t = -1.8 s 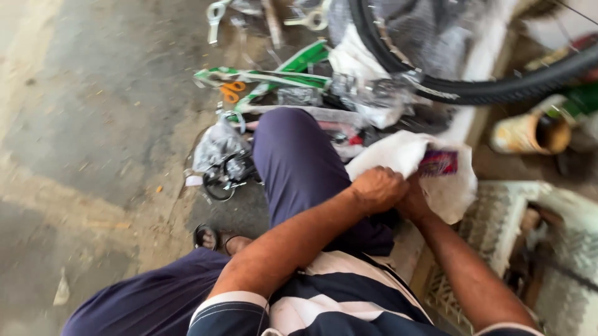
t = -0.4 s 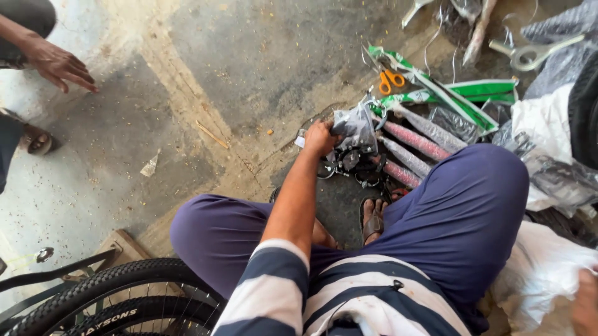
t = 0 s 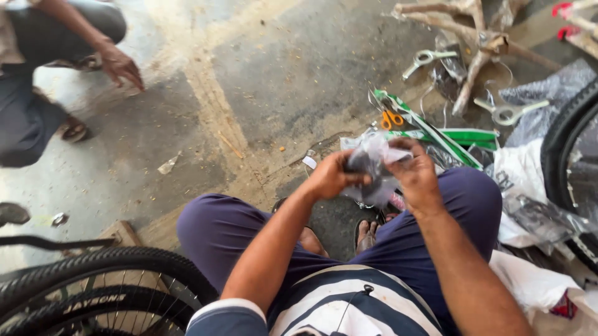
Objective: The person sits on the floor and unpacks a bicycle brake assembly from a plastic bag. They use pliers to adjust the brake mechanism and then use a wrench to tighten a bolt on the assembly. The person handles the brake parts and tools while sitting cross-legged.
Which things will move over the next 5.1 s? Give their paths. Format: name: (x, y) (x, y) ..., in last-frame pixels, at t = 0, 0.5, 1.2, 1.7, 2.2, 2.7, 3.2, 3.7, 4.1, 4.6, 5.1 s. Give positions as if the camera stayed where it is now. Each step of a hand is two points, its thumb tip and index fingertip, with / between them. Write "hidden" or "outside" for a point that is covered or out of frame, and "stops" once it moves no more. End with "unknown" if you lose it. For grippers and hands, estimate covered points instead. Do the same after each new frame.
translucent plastic bag: (372, 168) (353, 177) (355, 169) (368, 170) (350, 170) (351, 163) (310, 160) (328, 176) (333, 185) (335, 200) (337, 219)
translucent plastic bag: (363, 147) (363, 147) (363, 147) (363, 147) (363, 147) (363, 147) (363, 147) (361, 147) (364, 136) (369, 139) (327, 165)
black brake caliper: (366, 170) (355, 170) hidden hidden (357, 173) (358, 166) (366, 174) (364, 182) stops
left hand: (370, 180)/(372, 161) (348, 171)/(349, 165) (354, 182)/(343, 186) (349, 191)/(342, 195) (342, 172)/(347, 175) (315, 161)/(318, 161) (288, 153)/(282, 157) (311, 141)/(313, 153) (327, 147)/(322, 146) (341, 164)/(339, 159) (336, 166)/(335, 160)
right hand: (386, 158)/(393, 143) (379, 174)/(384, 168) (355, 180)/(365, 182) (383, 162)/(394, 155) (350, 193)/(353, 181) (383, 171)/(377, 164) (357, 156)/(358, 153) (355, 136)/(369, 128) (368, 117)/(367, 113) (398, 139)/(382, 142) (350, 182)/(350, 171)

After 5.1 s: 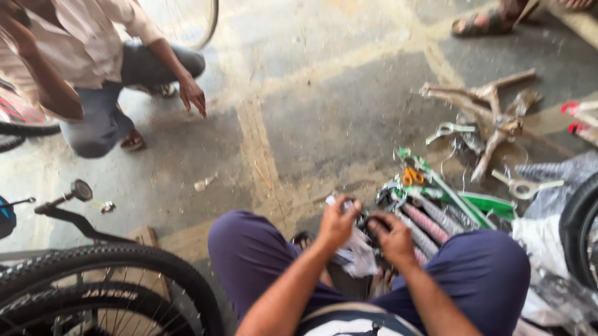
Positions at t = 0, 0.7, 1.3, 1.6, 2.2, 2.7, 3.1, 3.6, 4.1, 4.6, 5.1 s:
translucent plastic bag: (353, 254) (324, 211) (312, 190) (311, 190) (333, 241) (345, 244) (341, 238) (354, 240) (347, 242) (340, 245) (328, 232)
translucent plastic bag: (346, 207) (305, 178) (276, 169) (274, 170) (362, 194) (343, 193) (357, 190) (360, 190) (337, 198) (349, 200) (358, 188)
black brake levers: hidden hidden hidden hidden (370, 210) hidden hidden hidden hidden hidden (361, 195)
left hand: (360, 203)/(359, 198) (315, 169)/(315, 176) (287, 161)/(286, 161) (281, 161)/(283, 163) (360, 211)/(351, 199) (342, 192)/(344, 189) (346, 191)/(350, 185) (361, 197)/(362, 188) (327, 179)/(315, 171) (336, 192)/(338, 192) (337, 184)/(319, 179)
right hand: (369, 221)/(370, 212) (349, 292)/(346, 288) (348, 289)/(350, 284) (345, 276)/(348, 279) (374, 194)/(372, 195) (354, 212)/(355, 197) (362, 198)/(363, 195) (369, 193)/(374, 194) (366, 232)/(369, 242) (361, 213)/(366, 191) (374, 204)/(383, 201)

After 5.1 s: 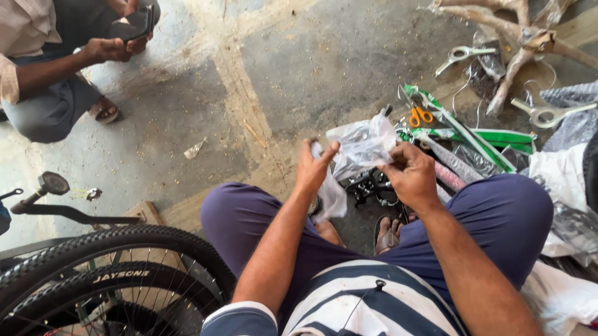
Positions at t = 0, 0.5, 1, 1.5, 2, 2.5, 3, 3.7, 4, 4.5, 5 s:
white woven sack: (562, 297) (562, 297) (562, 297) (562, 297) (562, 297) (562, 297) (544, 286) (541, 305) (569, 282) stops
translucent plastic bag: (330, 196) (338, 197) (339, 204) (329, 184) (344, 172) outside hidden hidden hidden hidden hidden
translucent plastic bag: (361, 147) (358, 145) (359, 155) (324, 130) (340, 148) outside hidden hidden hidden hidden hidden
black brake levers: (364, 149) (363, 140) (379, 152) (419, 134) (356, 132) stops
left hand: (335, 144)/(316, 138) (330, 144)/(335, 137) (338, 144)/(346, 150) (305, 136)/(303, 135) (307, 129)/(320, 133) (501, 209)/(506, 181) (426, 198)/(428, 189) (365, 168)/(366, 163) (359, 163)/(360, 156) (333, 133)/(335, 133) (327, 135)/(331, 138)
right hand: (379, 164)/(390, 160) (393, 154)/(400, 152) (384, 172)/(375, 160) (402, 133)/(400, 130) (342, 181)/(364, 130) outside (503, 274)/(514, 261) (568, 322)/(588, 309) outside (377, 162)/(380, 148) (356, 138)/(365, 134)

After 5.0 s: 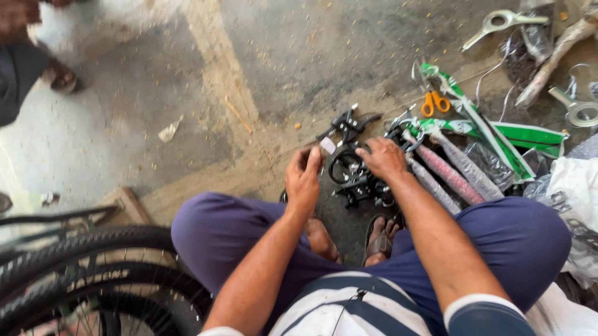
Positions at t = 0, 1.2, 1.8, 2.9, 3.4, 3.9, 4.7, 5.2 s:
black and silver brake caliper: (404, 133) (402, 133) (347, 168) (346, 214) hidden hidden (310, 255) (283, 209)
left hand: (315, 151)/(320, 151) (319, 155)/(324, 156) (365, 205)/(349, 159) (344, 276)/(351, 217) unknown
right hand: (351, 148)/(362, 140) (402, 132)/(423, 111) (363, 176)/(367, 162) (340, 198)/(344, 177) unknown

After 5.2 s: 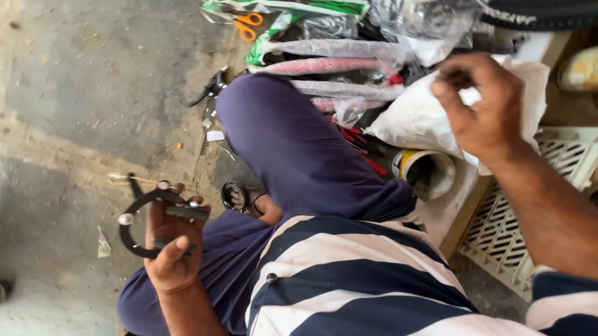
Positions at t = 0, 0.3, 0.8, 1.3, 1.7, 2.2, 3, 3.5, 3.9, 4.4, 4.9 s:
black and silver brake caliper: (159, 219) (185, 200) (195, 229) (196, 228) (194, 223) (101, 245) (141, 240) (149, 236) (168, 242) (185, 201) (199, 234)
red-handled pliers: (364, 157) (364, 157) (364, 157) (355, 131) hidden hidden (200, 193) (202, 204) (212, 186) (234, 200) (211, 200)
left hand: (186, 243)/(167, 188) (213, 222)/(180, 167) (216, 248)/(192, 206) (215, 244)/(190, 202) (160, 255)/(190, 201) (58, 280)/(78, 231) (137, 262)/(148, 223) (151, 259)/(151, 218) (195, 247)/(129, 237) (143, 203)/(164, 196) (149, 244)/(157, 233)
right hand: (425, 88)/(434, 81) (375, 156)/(374, 150) (346, 131)/(351, 124) (346, 144)/(347, 137) (341, 143)/(336, 129) (333, 88)/(331, 75) (244, 181)/(234, 172) (243, 193)/(244, 182) (260, 187)/(263, 178) (273, 194)/(259, 176) (262, 191)/(237, 170)

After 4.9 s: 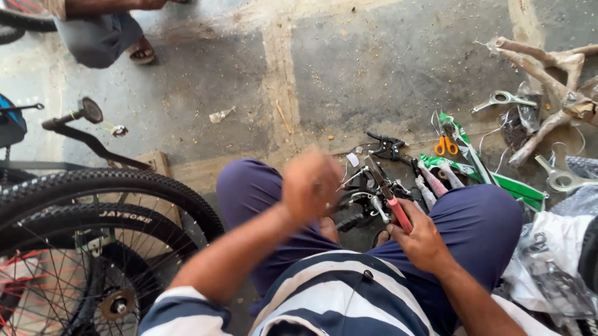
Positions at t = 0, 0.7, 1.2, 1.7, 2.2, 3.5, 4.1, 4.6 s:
black and silver brake caliper: (360, 201) (368, 162) (364, 194) (337, 207) (340, 209) (375, 211) (372, 208) (378, 205)
red-handled pliers: (392, 198) (394, 192) (396, 189) (393, 201) (398, 219) (396, 202) stops
left hand: (338, 170)/(338, 170) (379, 212)/(370, 179) (368, 222)/(361, 156) (348, 194)/(363, 181) (359, 198)/(355, 209) (378, 216)/(369, 177) (381, 217)/(374, 179) (386, 212)/(379, 175)
right hand: (390, 228)/(393, 201) (383, 214)/(381, 192) (391, 218)/(400, 190) (390, 222)/(392, 196) (391, 226)/(399, 208) (392, 223)/(398, 214) stops

